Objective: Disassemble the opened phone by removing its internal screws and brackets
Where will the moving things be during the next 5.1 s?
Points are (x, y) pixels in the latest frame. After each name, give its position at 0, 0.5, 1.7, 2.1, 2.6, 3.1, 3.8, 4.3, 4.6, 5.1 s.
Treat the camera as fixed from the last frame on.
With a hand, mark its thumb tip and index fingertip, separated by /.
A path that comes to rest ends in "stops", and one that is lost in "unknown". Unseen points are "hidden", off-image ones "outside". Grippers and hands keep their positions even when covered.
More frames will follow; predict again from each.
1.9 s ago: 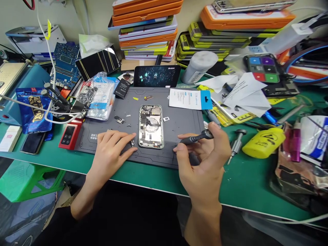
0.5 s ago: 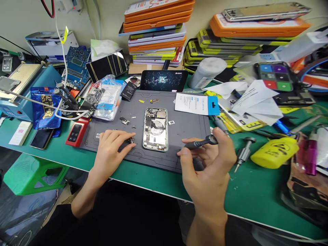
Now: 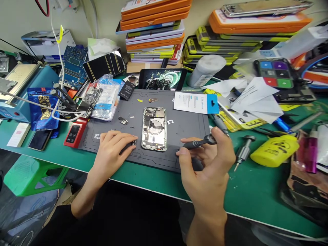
small metal bracket: (134, 143) (133, 141) (132, 136) (131, 139) (132, 138) (132, 137) (130, 138) (130, 138) (130, 138) (133, 140)
black-handled tweezers: (126, 147) (123, 138) (122, 137) (122, 141) (117, 139) hidden hidden hidden hidden hidden
left hand: (133, 145)/(136, 139) (132, 143)/(134, 140) (127, 141)/(134, 138) (130, 141)/(130, 135) (130, 140)/(131, 137) (129, 141)/(131, 140) (124, 136)/(128, 133) (122, 135)/(125, 133) (120, 135)/(124, 132) (131, 142)/(131, 140)

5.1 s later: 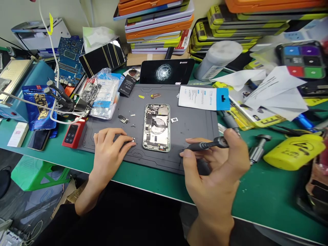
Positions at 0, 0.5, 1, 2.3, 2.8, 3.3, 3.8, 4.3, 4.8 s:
dark grey precision screwdriver: (204, 145) (203, 144) (202, 144) (206, 146) (206, 148) (204, 147) (205, 147) (217, 158) (157, 155)
small metal bracket: (133, 140) (136, 150) (137, 151) hidden hidden hidden hidden hidden hidden
black-handled tweezers: hidden hidden (127, 150) (119, 145) (129, 142) (139, 139) (137, 146) (136, 149) (137, 151)
left hand: (132, 142)/(131, 139) (134, 145)/(134, 145) (136, 153)/(140, 143) (128, 150)/(132, 144) (152, 140)/(152, 137) (151, 144)/(153, 139) (144, 154)/(150, 142) (142, 153)/(148, 142) (142, 154)/(147, 143)
right hand: (180, 153)/(227, 129) (181, 153)/(226, 130) (181, 151)/(225, 131) (187, 153)/(227, 131) (189, 154)/(221, 133) (188, 154)/(222, 133) (188, 154)/(220, 135) (214, 160)/(233, 143) (158, 144)/(151, 139)

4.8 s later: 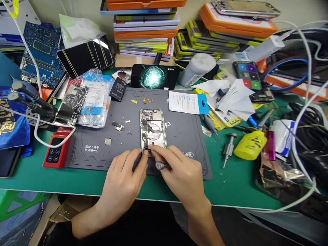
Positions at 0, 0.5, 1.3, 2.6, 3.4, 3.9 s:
dark grey precision screwdriver: (158, 163) (155, 164) (155, 166) (152, 162) (153, 163) (211, 152)
right hand: (157, 151)/(150, 147) (161, 153)/(148, 147) (163, 155)/(149, 149) (158, 150)/(148, 148) (159, 152)/(149, 148) (195, 153)/(222, 129)

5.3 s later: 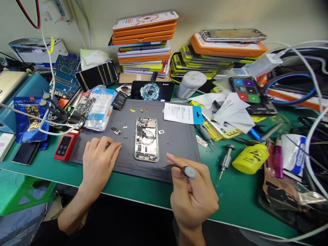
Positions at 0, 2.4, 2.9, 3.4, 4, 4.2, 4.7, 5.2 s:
dark grey precision screwdriver: (183, 170) (167, 160) (181, 169) (175, 166) (173, 165) (173, 165) (172, 165) (193, 159)
right hand: (170, 166)/(168, 158) (156, 163)/(174, 137) (186, 169)/(210, 150) (178, 166)/(193, 145) (178, 164)/(191, 144) (178, 163)/(187, 143) (179, 164)/(185, 143) (200, 156)/(205, 141)

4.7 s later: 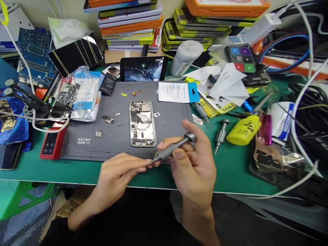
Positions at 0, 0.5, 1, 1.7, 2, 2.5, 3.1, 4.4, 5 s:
dark grey precision screwdriver: hidden hidden hidden hidden (141, 151) (128, 147) (125, 147) (136, 155) (180, 152)
left hand: (143, 168)/(154, 165) (138, 162)/(148, 154) (128, 157)/(135, 144) (127, 160)/(133, 151) (130, 160)/(136, 149) (130, 160)/(135, 150) (128, 161)/(132, 152) (114, 143)/(116, 138) (107, 143)/(111, 143)
right hand: (177, 147)/(182, 124) (197, 135)/(202, 119) (186, 137)/(188, 119) (186, 146)/(222, 129) (154, 155)/(174, 142) (148, 155)/(160, 141) (146, 156)/(153, 142) (151, 154)/(146, 145) (156, 153)/(182, 134)

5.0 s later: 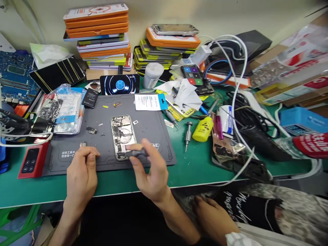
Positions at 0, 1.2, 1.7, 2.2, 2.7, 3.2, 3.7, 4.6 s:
dark grey precision screwdriver: (135, 153) (166, 143) (170, 138) stops
silver precision screwdriver: (188, 135) hidden hidden (183, 139) (160, 154) (146, 154) (147, 154) (170, 167)
left hand: (92, 155)/(96, 154) (107, 159)/(102, 172) (108, 160)/(102, 171) (109, 159)/(106, 162) (126, 167)/(128, 169) (123, 165)/(126, 167) (124, 166)/(127, 164) (106, 158)/(111, 150)
right hand: (135, 158)/(146, 140) (180, 132)/(180, 126) (187, 133)/(191, 128) (173, 136)/(179, 133) (154, 153)/(173, 134) (148, 155)/(157, 139) (148, 154)/(157, 138) (145, 159)/(197, 147)

